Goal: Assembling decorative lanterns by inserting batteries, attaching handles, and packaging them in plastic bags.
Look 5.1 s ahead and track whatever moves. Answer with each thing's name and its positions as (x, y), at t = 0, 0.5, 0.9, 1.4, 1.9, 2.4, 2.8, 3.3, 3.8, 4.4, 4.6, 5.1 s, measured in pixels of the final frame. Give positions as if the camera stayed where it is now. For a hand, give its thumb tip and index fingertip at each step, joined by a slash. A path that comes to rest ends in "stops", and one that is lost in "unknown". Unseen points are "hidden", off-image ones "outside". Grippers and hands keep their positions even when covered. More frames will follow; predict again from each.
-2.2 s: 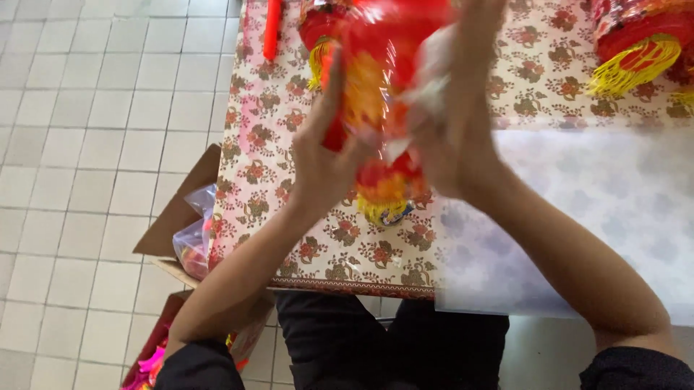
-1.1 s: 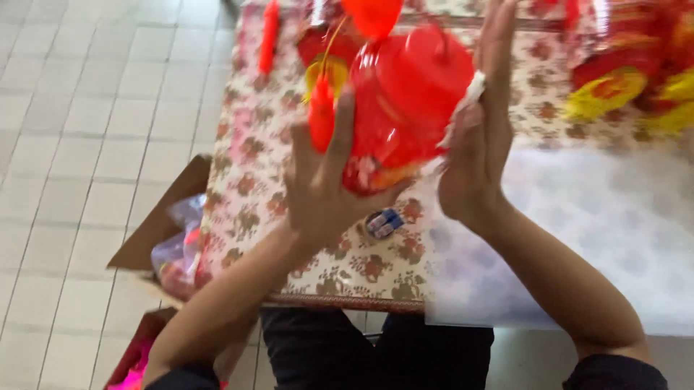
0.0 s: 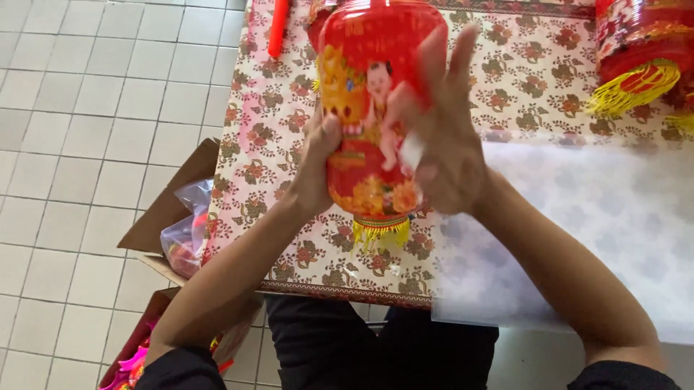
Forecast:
red lantern with yellow tassel: (380, 108) (368, 101) (370, 92) (413, 115) (397, 135) (387, 116) (409, 123) (360, 86) (388, 136) (306, 63) (343, 74) (330, 109)
crumpled white tissue: (412, 152) (406, 121) (435, 139) (484, 75) (456, 106) (414, 131) (435, 131) (360, 186) (470, 70) (429, 106) (437, 157) (437, 157)
left hand: (341, 126)/(364, 98) (333, 103)/(341, 60) (296, 103)/(362, 69) (417, 176)/(352, 73) (364, 157)/(371, 86) (389, 147)/(334, 55) (424, 203)/(381, 103) (347, 108)/(323, 47) (312, 118)/(374, 99) (252, 66)/(291, 36) (291, 78)/(309, 37) (274, 122)/(209, 58)
right hand: (423, 159)/(402, 76) (394, 117)/(433, 53) (422, 164)/(442, 72) (478, 90)/outside (455, 131)/(478, 21) (402, 140)/(397, 35) (444, 125)/(467, 21) (355, 194)/(354, 110) (464, 101)/(452, 35) (411, 118)/(412, 72) (428, 84)/(416, 45) (374, 166)/(372, 106)

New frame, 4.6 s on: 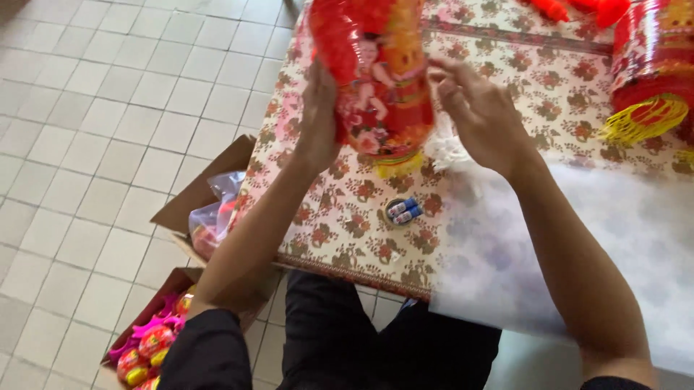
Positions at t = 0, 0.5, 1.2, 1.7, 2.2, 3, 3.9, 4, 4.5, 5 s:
red lantern with yellow tassel: (371, 74) (357, 98) (310, 193) (339, 199) (323, 128) (459, 189) (526, 181) (530, 189) (509, 180) (574, 225)
translucent plastic bag: (580, 260) (580, 260) (580, 260) (599, 255) (598, 234) (618, 248) (632, 285) (628, 288) (627, 278) (595, 242)
left hand: (329, 71)/(347, 44) (311, 104)/(268, 50) (293, 227)/(274, 146) (321, 240)/(296, 148) (298, 170)/(280, 83) (430, 232)/(503, 172) (508, 190)/(540, 177) (511, 189)/(548, 184) (439, 209)/(476, 107) (478, 151)/(518, 110)
right hand: (441, 87)/(436, 57) (387, 143)/(392, 102) (399, 253)/(397, 201) (488, 244)/(487, 221) (506, 224)/(506, 211) (594, 224)/(601, 215) (586, 221)/(590, 215) (579, 219)/(590, 212) (605, 224)/(605, 220) (674, 177)/(664, 176)

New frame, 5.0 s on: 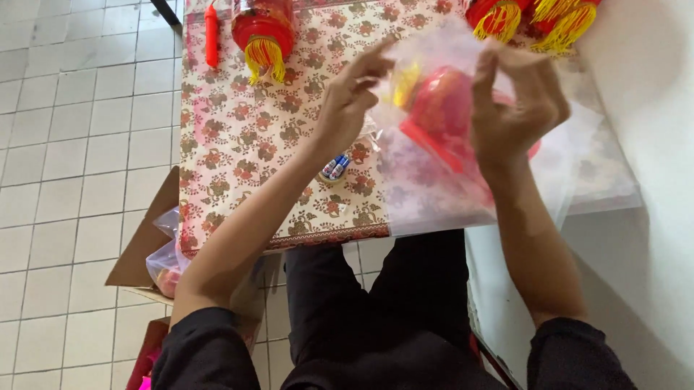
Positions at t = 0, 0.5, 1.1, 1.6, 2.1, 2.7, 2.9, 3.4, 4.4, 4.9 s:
red lantern with yellow tassel: (455, 117) (484, 120) (476, 116) (466, 106) (461, 106) (466, 133) (470, 136) (472, 131) (468, 92) (347, 104)
translucent plastic bag: (483, 130) (485, 100) (443, 90) (467, 65) (475, 63) (495, 74) (503, 73) (505, 92) (470, 99) (351, 131)
left hand: (371, 89)/(383, 42) (432, 115)/(401, 64) (390, 64)/(398, 31) (404, 66)/(410, 49) (384, 41)/(397, 28) (376, 46)/(396, 40) (372, 65)/(397, 42) (386, 33)/(397, 38) (378, 35)/(397, 50) (254, 94)/(225, 115)
right hand: (495, 48)/(490, 52) (524, 32)/(523, 30) (515, 18)/(490, 12) (561, 8)/(541, 7) (582, 22)/(575, 20) (601, 51)/(663, 18) (634, 62)/(628, 51) (637, 68)/(628, 62) (536, 35)/(583, 11) unknown

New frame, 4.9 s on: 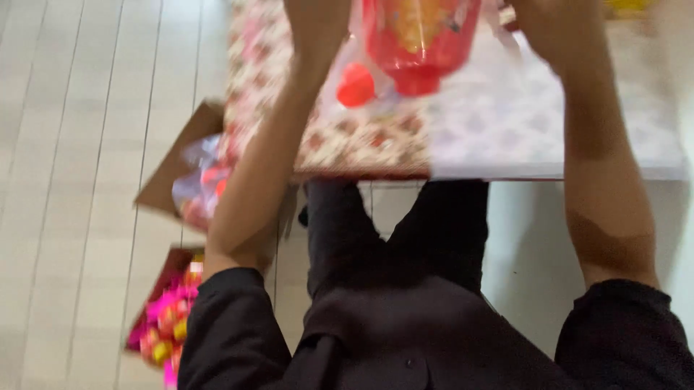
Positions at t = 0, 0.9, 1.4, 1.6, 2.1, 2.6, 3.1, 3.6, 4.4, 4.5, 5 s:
red lantern with yellow tassel: (421, 27) (194, 191) (202, 159) stops
translucent plastic bag: (423, 54) (188, 191) (195, 158) stops
orange-red tube handle: outside outside outside outside outside outside (504, 42) (440, 71) (425, 73) (424, 72) (426, 79)
orange-red pointed handle cap: outside outside outside outside outside outside (470, 30) (419, 55) (401, 53) stops
left hand: outside/(304, 12) (209, 204)/(173, 198) (206, 219)/(203, 179) (250, 140)/(246, 128) outside outside outside outside (417, 47)/(409, 32) (420, 45)/(413, 23) (420, 50)/(414, 31)

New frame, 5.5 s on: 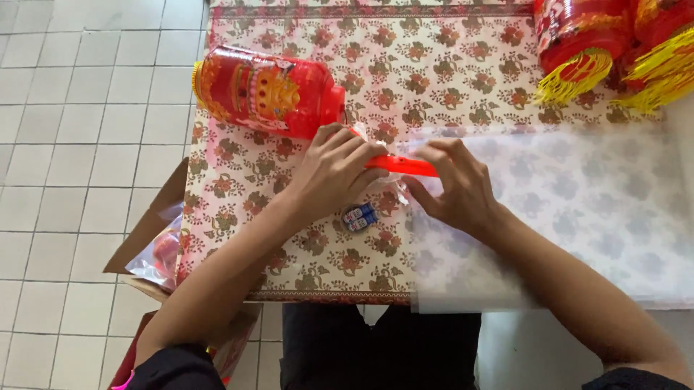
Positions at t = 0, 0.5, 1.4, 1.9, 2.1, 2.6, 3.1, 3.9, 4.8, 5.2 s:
orange-red tube handle: (410, 167) (414, 168) (415, 163) (458, 145) (434, 162) (366, 151) (417, 123) (324, 103) (364, 171) (364, 167)
orange-red pointed handle cap: (375, 161) (379, 166) (375, 156) (353, 128) (342, 115) (329, 117) (359, 177) (359, 177) hidden hidden
blue and white battery: (358, 212) (358, 212) (358, 212) (358, 212) (358, 212) (358, 212) (358, 212) (358, 212) (405, 168) (408, 165)
blue and white battery: (362, 221) (362, 221) (362, 221) (362, 221) (362, 221) (362, 221) (362, 221) (362, 221) (400, 177) (399, 177)
left hand: (391, 173)/(383, 152) (384, 171)/(378, 162) (383, 158)/(381, 144) (365, 138)/(362, 112) (354, 123)/(341, 90) (338, 131)/(341, 110) (364, 170)/(367, 135) (319, 113)/(333, 107) (379, 181)/(388, 152) (381, 180)/(389, 156)
right hand: (404, 176)/(411, 150) (409, 171)/(409, 160) (415, 170)/(416, 152) (440, 149)/(462, 131) (412, 176)/(416, 150) (345, 176)/(343, 150) (387, 156)/(402, 134) (359, 215)/(364, 193) (403, 171)/(411, 154) (419, 171)/(418, 150)

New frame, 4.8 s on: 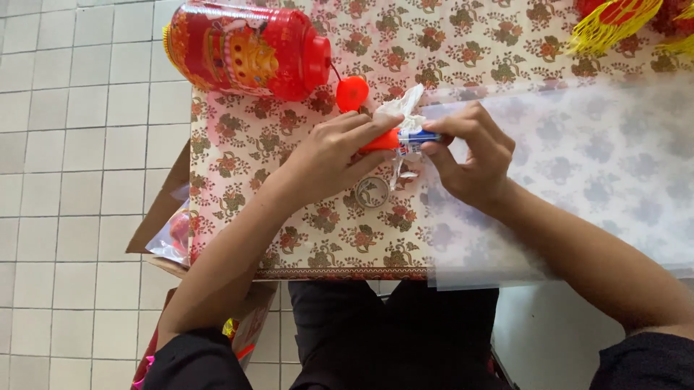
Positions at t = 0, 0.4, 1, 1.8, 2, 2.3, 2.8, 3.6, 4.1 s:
orange-red tube handle: (374, 142) (374, 139) (369, 147) (379, 140) (384, 147) (379, 143) (382, 161) (403, 166) (429, 161)
blue and white battery: (420, 138) (423, 135) (417, 134) (447, 135) (421, 148) (400, 128) hidden hidden hidden
blue and white battery: (414, 148) (413, 149) (413, 155) (423, 156) (406, 170) (413, 158) (431, 152) (440, 166) (461, 161)
left hand: (390, 154)/(399, 122) (393, 153)/(401, 125) (398, 150)/(399, 132) (400, 148)/(401, 108) (404, 154)/(408, 110) (405, 150)/(408, 102) (407, 171)/(410, 146) (423, 182)/(424, 145) (400, 159)/(423, 141)
right hand: (418, 142)/(425, 122) (435, 140)/(433, 117) (425, 131)/(421, 116) (431, 146)/(435, 124) (410, 155)/(409, 133) (409, 156)/(429, 127) (437, 153)/(457, 139) (418, 172)/(427, 150) (423, 172)/(433, 146)

